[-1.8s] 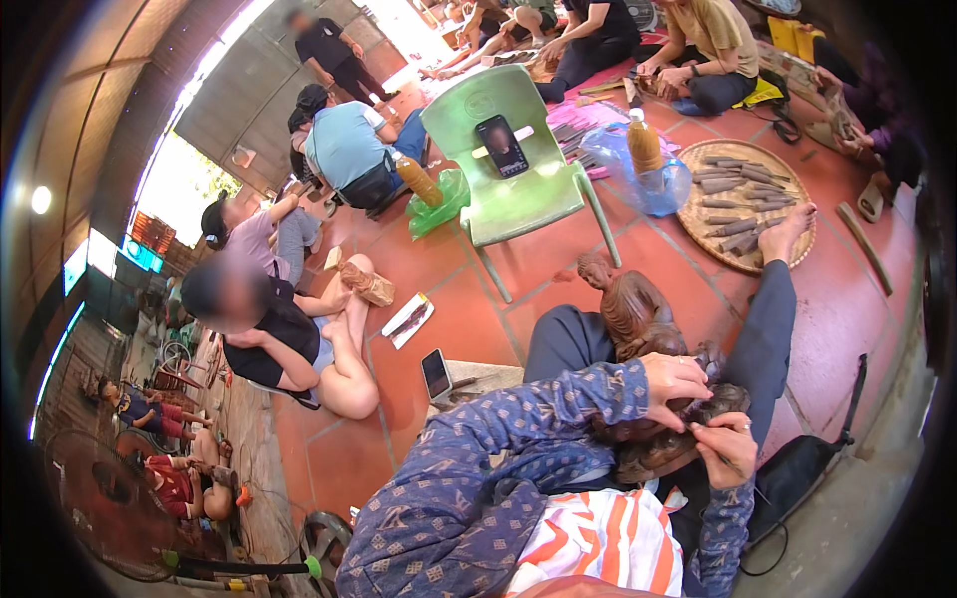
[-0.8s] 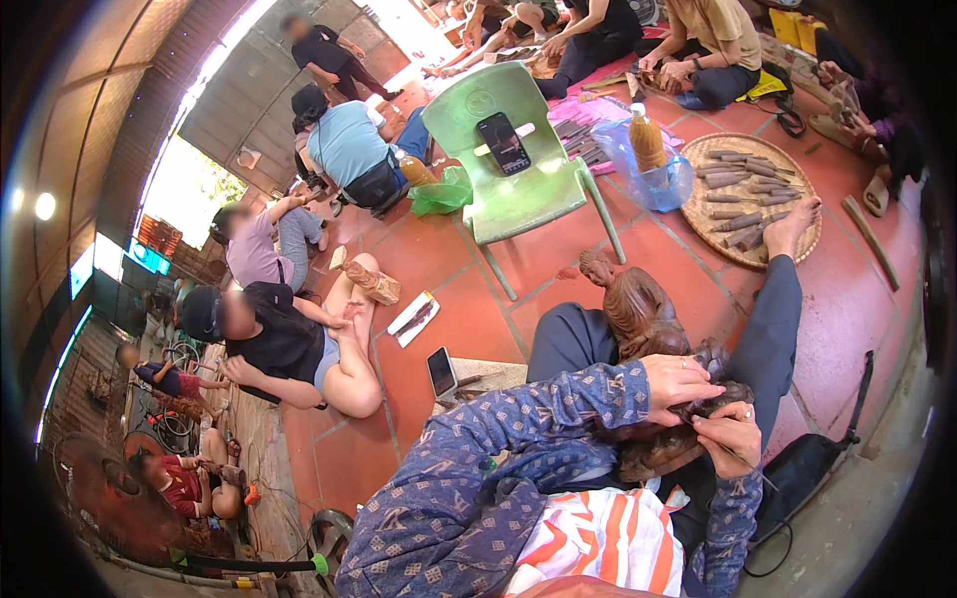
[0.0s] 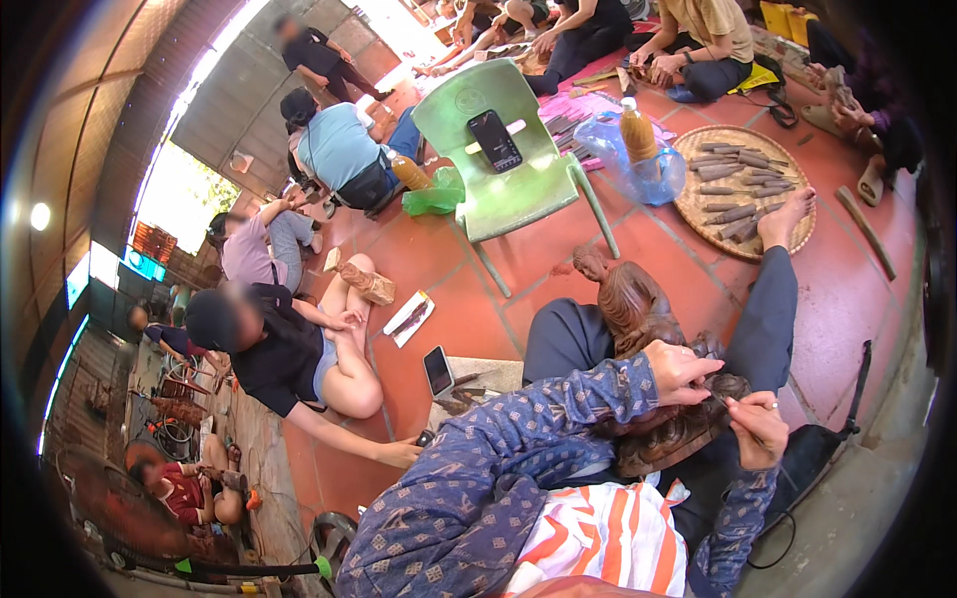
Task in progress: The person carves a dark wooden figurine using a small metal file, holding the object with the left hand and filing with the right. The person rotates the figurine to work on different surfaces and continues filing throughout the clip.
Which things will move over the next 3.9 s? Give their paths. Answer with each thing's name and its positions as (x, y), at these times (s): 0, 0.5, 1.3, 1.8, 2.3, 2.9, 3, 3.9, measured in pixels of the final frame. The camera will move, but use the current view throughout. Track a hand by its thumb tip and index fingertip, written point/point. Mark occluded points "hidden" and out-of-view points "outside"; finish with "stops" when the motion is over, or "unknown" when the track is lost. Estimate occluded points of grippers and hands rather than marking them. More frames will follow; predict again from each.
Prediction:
flat metal file: (743, 423) (736, 441) (735, 443) (735, 442) (744, 439) stops
right hand: (721, 427)/(726, 414) (703, 430)/(705, 415) (696, 432)/(698, 414) (697, 432)/(700, 414) (706, 430)/(710, 411) stops

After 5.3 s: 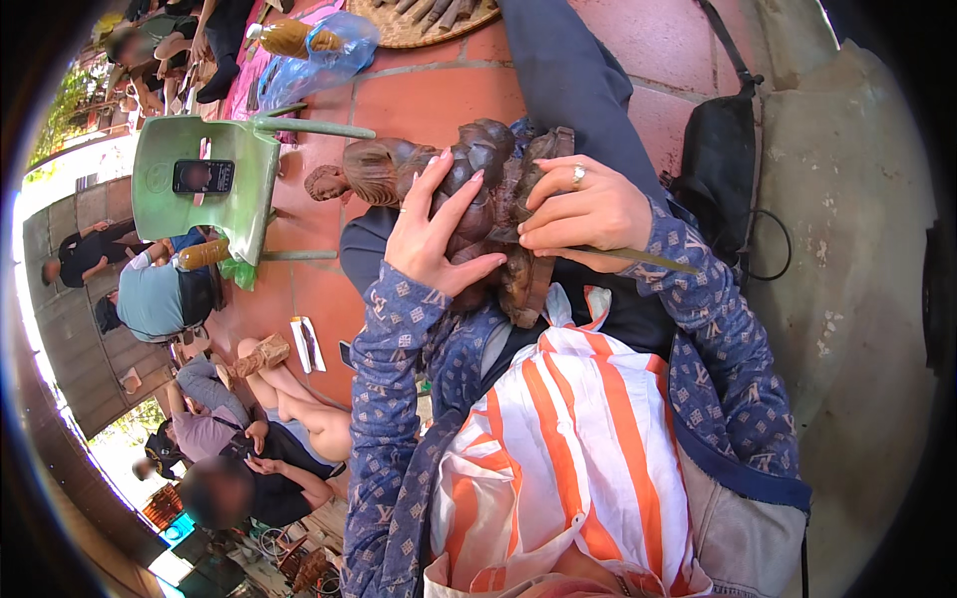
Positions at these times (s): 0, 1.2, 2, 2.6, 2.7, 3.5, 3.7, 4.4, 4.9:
flat metal file: (606, 251) (594, 248) (596, 263) (597, 263) (598, 255) (579, 267) (586, 266) (613, 272) (578, 290)
left hand: (490, 250)/(479, 175) (483, 243)/(480, 167) (487, 245)/(463, 161) (492, 231)/(456, 172) (488, 233)/(445, 173) (489, 241)/(460, 171) (488, 236)/(456, 172) (625, 332)/(619, 245) (634, 345)/(670, 317)
right hand: (545, 252)/(530, 243) (540, 247)/(523, 240) (553, 248)/(531, 241) (560, 249)/(539, 240) (572, 243)/(550, 230) (552, 250)/(526, 242) (550, 248)/(525, 238) (561, 256)/(540, 238) (529, 295)/(539, 260)

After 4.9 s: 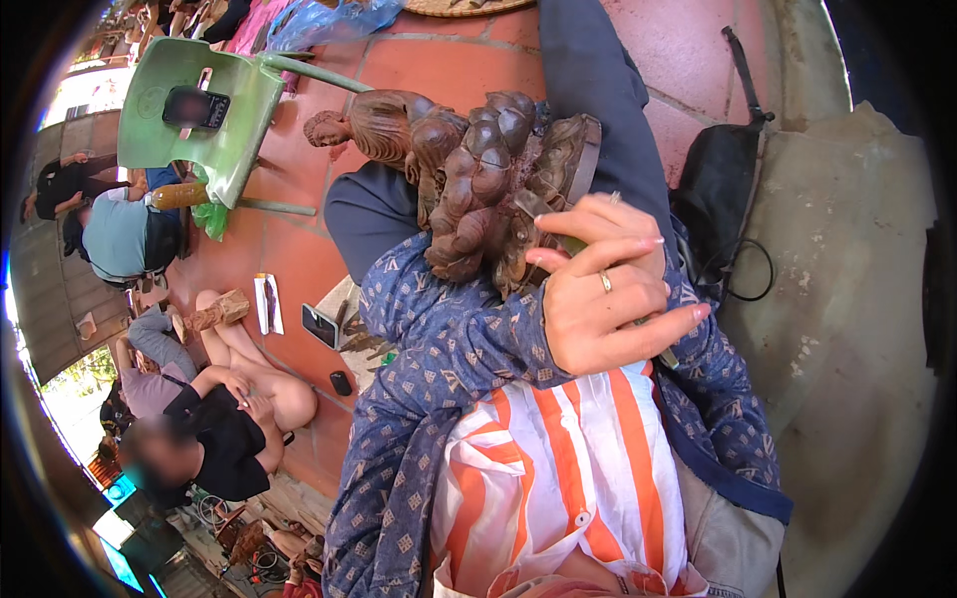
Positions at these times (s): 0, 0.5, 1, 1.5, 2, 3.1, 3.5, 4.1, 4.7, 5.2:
flat metal file: (591, 269) (591, 264) (605, 248) (606, 243) (587, 258) (587, 262) (592, 261) (591, 260) (597, 257) (583, 267)
left hand: (639, 331)/(680, 307) (645, 309)/(677, 270) (660, 335)/(705, 304) (675, 326)/(704, 306) (642, 318)/(674, 288) (642, 304)/(665, 272) (631, 361)/(676, 345) (638, 364)/(686, 346) (641, 363)/(688, 346) (623, 340)/(664, 312)
right hand: (536, 269)/(552, 235) (541, 251)/(542, 231) (565, 260)/(558, 228) (548, 272)/(542, 226) (535, 245)/(530, 213) (533, 233)/(527, 214) (549, 253)/(542, 221) (540, 255)/(540, 213) (552, 270)/(547, 214) (534, 234)/(543, 221)

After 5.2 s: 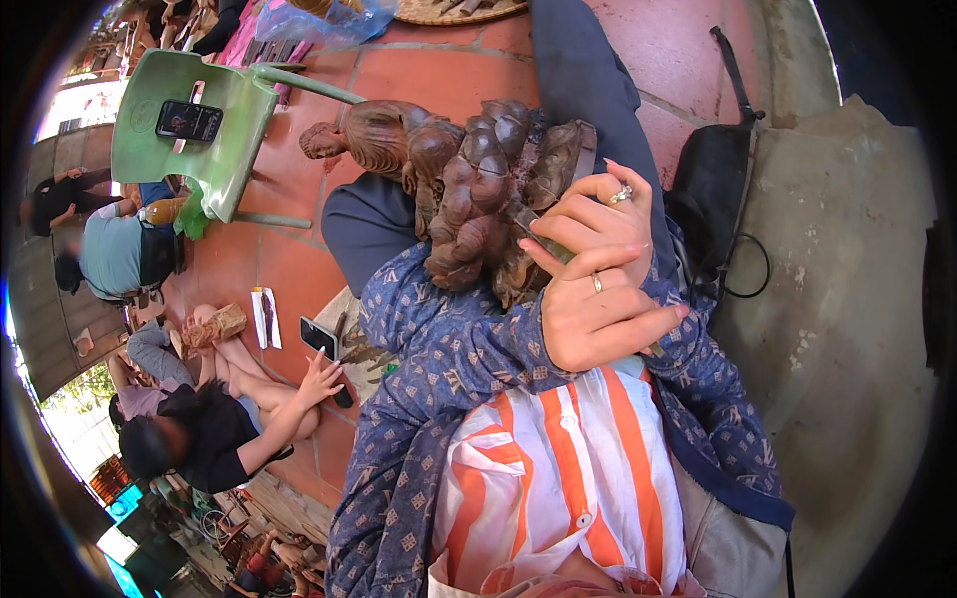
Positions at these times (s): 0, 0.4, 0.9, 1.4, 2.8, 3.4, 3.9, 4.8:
flat metal file: (583, 274) (578, 270) (587, 264) (587, 254) (597, 252) (593, 240) (601, 239) (610, 201)
left hand: (624, 343)/(664, 314) (617, 331)/(664, 304) (646, 323)/(673, 309) (644, 292)/(680, 260) (655, 288)/(692, 266) (626, 269)/(690, 233) (663, 278)/(707, 255) (687, 267)/(736, 242)
right hand: (532, 242)/(542, 229) (527, 244)/(533, 230) (536, 244)/(545, 224) (539, 238)/(536, 218) (540, 233)/(536, 211) (544, 224)/(541, 204) (549, 223)/(548, 209) (562, 217)/(563, 185)

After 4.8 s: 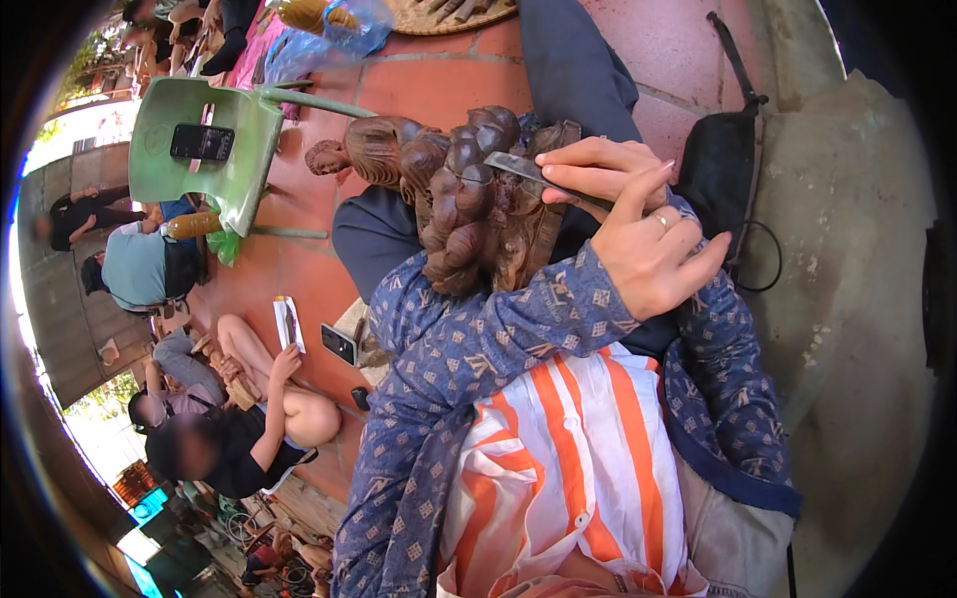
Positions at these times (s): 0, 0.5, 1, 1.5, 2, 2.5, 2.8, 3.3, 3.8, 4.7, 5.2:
flat metal file: (595, 202) (591, 207) (588, 207) (589, 204) (590, 195) (641, 204) (647, 197) (593, 241) (620, 218) (665, 215) (585, 263)
left hand: (681, 264)/(730, 236) (660, 226)/(706, 202) (655, 223)/(700, 193) (656, 217)/(699, 185) (679, 217)/(706, 190) (507, 208)/(461, 136) (483, 193)/(443, 141) (484, 230)/(447, 144) (521, 208)/(473, 136) (409, 195)/(376, 152) (480, 231)/(443, 183)
right hand: (550, 220)/(547, 189) (542, 215)/(538, 193) (549, 216)/(536, 194) (549, 183)/(542, 178) (552, 207)/(537, 182) (581, 186)/(586, 176) (587, 181)/(592, 172) (533, 229)/(540, 220) (545, 202)/(545, 198) (631, 191)/(621, 179) (532, 248)/(540, 229)

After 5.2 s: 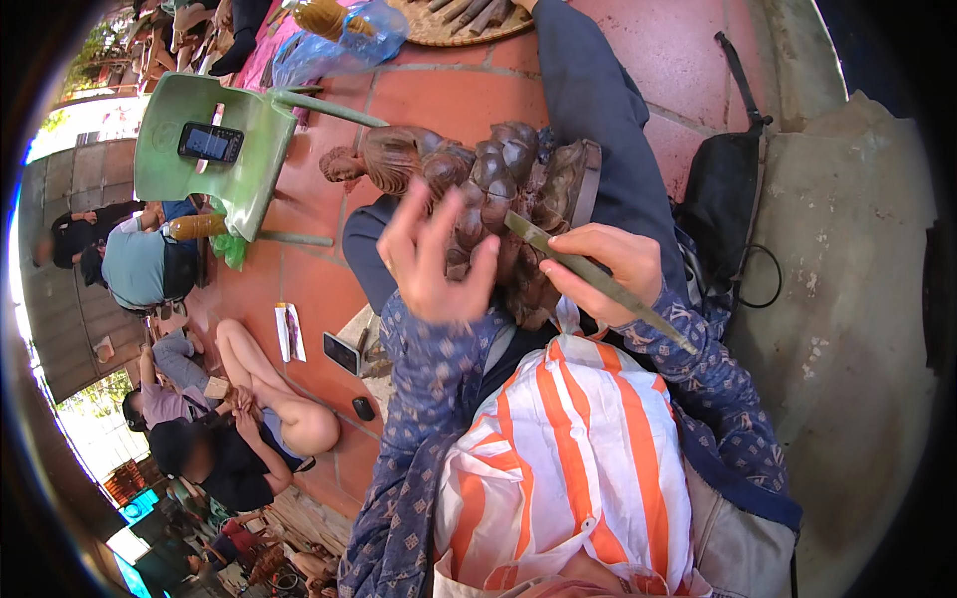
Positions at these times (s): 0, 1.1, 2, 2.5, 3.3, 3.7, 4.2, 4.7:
dark wooden figurine: (483, 199) (483, 199) (483, 199) (483, 199) (484, 199) (493, 197) (502, 201) (488, 206)
flat metal file: (601, 280) (592, 273) (604, 282) (600, 288) (633, 214) (639, 184) (650, 135) (637, 134)
left hand: (497, 247)/(464, 198) (543, 292)/(546, 238) (555, 298)/(555, 240) (557, 306)/(550, 248) (506, 240)/(434, 171) (516, 246)/(424, 176) (522, 258)/(435, 185) (518, 284)/(416, 220)
right hand: (550, 264)/(558, 247) (572, 266)/(564, 261) (582, 273)/(573, 270) (575, 282)/(568, 276) (604, 203)/(589, 194) (576, 183)/(570, 185) (612, 95)/(587, 119) (602, 88)/(576, 127)

